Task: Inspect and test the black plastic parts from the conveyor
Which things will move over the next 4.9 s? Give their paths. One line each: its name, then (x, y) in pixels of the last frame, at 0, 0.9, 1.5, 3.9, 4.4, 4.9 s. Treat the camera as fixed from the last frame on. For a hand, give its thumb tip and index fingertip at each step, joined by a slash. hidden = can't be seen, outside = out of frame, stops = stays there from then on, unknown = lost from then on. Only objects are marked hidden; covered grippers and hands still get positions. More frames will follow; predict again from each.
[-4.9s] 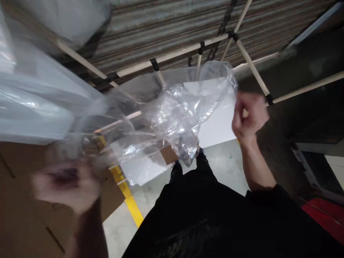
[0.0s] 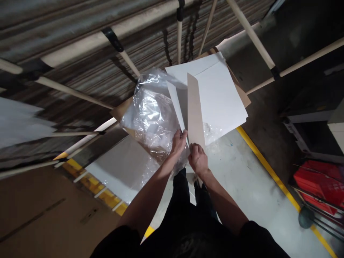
clear plastic bag: (169, 147) (171, 242) outside hidden outside hidden
white cardboard sheet with grey back: (188, 111) (228, 170) (235, 202) (263, 196) (284, 200) (261, 193)
left hand: (186, 131)/(185, 134) (175, 187)/(172, 187) (166, 252)/(166, 245) unknown
right hand: (190, 156)/(189, 148) (294, 224)/(299, 223) (282, 202)/(274, 204) (314, 210)/(320, 218) (325, 201)/(337, 214) (328, 209)/(335, 214)

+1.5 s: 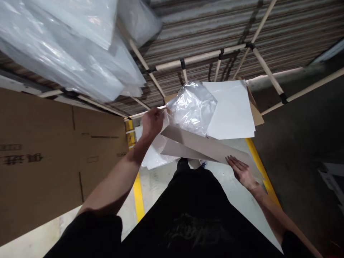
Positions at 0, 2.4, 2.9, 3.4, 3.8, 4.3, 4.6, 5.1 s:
clear plastic bag: (160, 136) (177, 113) (164, 133) (177, 119) (195, 107) (200, 33) (179, 106) (166, 107)
white cardboard sheet with grey back: (202, 148) (216, 139) (230, 152) (212, 129) (203, 121) (220, 107) (205, 136) (202, 135)
left hand: (164, 113)/(164, 114) (200, 49)/(192, 60) (168, 111)/(154, 106) (196, 77)/(183, 75) (205, 81)/(196, 77) (144, 62)/(147, 52) (180, 117)/(185, 114) (164, 130)/(171, 128)
right hand: (235, 167)/(226, 160) (254, 174)/(247, 166) (265, 171)/(258, 163) (261, 170)/(256, 163) (242, 154)/(235, 146) (242, 150)/(238, 144) (227, 155)/(220, 147) (214, 139)/(211, 134)

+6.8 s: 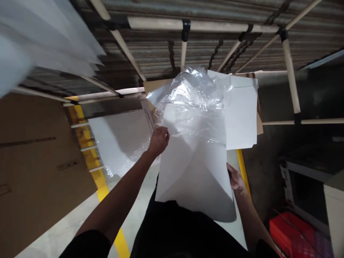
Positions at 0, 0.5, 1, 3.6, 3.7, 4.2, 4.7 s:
clear plastic bag: (193, 111) (191, 119) (189, 118) (215, 147) (213, 155) (218, 161) (249, 158)
white cardboard sheet with grey back: (193, 161) (182, 157) (178, 149) (208, 207) (207, 217) (209, 227) (232, 220)
left hand: (167, 134)/(169, 134) (167, 145)/(168, 139) (157, 122)/(149, 115) (172, 153)/(172, 151) (174, 161)/(176, 158) (179, 169)/(179, 162) (190, 167)/(184, 164)
right hand: (225, 164)/(221, 167) (212, 160)/(217, 156) (212, 142)/(215, 142) (249, 189)/(248, 182) (244, 191)/(242, 187) (248, 198)/(245, 198) (294, 227)/(295, 230)

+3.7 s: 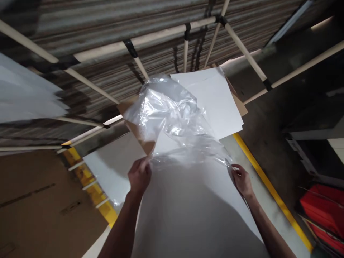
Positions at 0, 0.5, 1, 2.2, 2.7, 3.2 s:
clear plastic bag: (188, 143) (196, 148) (198, 126) (207, 188) (237, 194) (203, 152)
white cardboard sheet with grey back: (193, 204) (200, 214) (198, 192) outside outside (189, 229)
left hand: (147, 160)/(151, 157) (158, 167)/(157, 161) (143, 154)/(140, 154) outside (89, 251)/(83, 226) (149, 166)/(151, 162)
right hand: (230, 168)/(231, 166) (239, 175)/(236, 175) (275, 182)/(276, 184) (308, 165)/(288, 162) outside/(340, 177) (239, 149)/(242, 149)

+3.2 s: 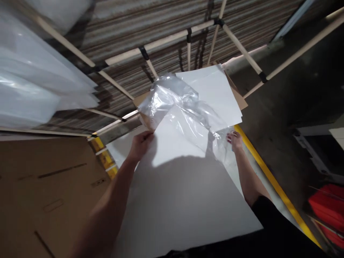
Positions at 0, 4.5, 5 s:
clear plastic bag: (196, 129) (141, 106) (146, 111)
white cardboard sheet with grey back: (183, 183) (199, 97) (201, 102)
left hand: (154, 135)/(156, 134) (143, 112)/(146, 110) (143, 113)/(146, 109)
right hand: (228, 129)/(231, 130) (220, 114)/(218, 108) (206, 123)/(211, 113)

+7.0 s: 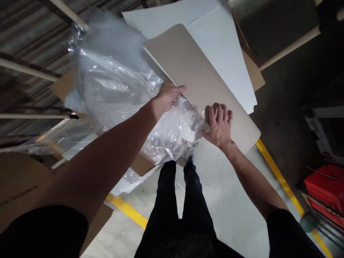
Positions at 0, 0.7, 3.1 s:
clear plastic bag: (107, 133) hidden (71, 128)

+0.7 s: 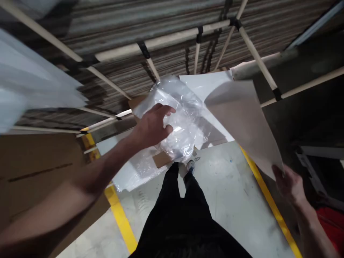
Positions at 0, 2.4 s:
clear plastic bag: (156, 147) (157, 124)
left hand: (168, 127)/(175, 115) (144, 150)/(145, 152)

